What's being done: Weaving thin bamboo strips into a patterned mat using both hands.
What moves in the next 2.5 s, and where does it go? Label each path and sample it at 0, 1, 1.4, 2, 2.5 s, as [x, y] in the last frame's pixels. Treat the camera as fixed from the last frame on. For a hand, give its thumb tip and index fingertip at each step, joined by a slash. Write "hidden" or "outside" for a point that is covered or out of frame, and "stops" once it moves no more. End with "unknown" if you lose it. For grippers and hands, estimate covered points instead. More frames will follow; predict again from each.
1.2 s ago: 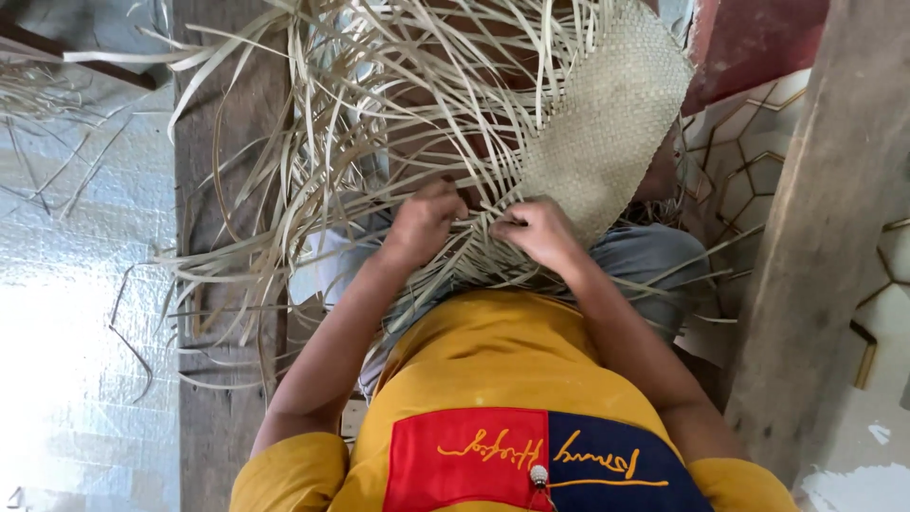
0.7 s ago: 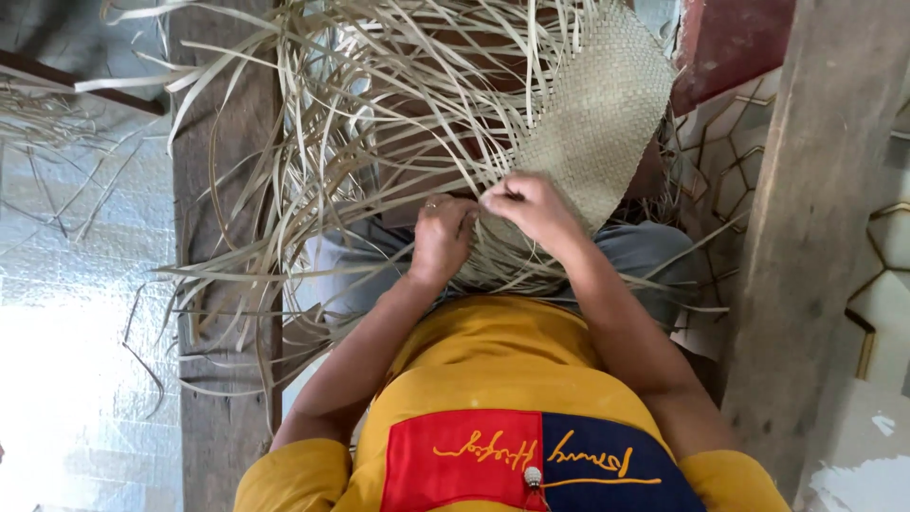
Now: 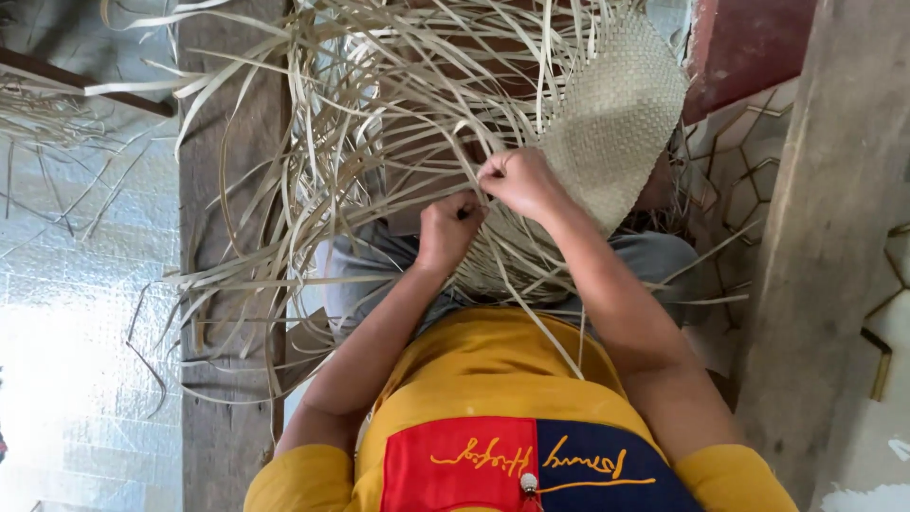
left hand: [479, 212]/[480, 204] [485, 211]/[487, 213] [481, 220]/[488, 217] [489, 204]/[482, 217] [496, 206]/[500, 208]
right hand: [483, 186]/[485, 189] [494, 235]/[504, 237] [495, 203]/[495, 200] [492, 187]/[489, 184] [500, 243]/[504, 245]

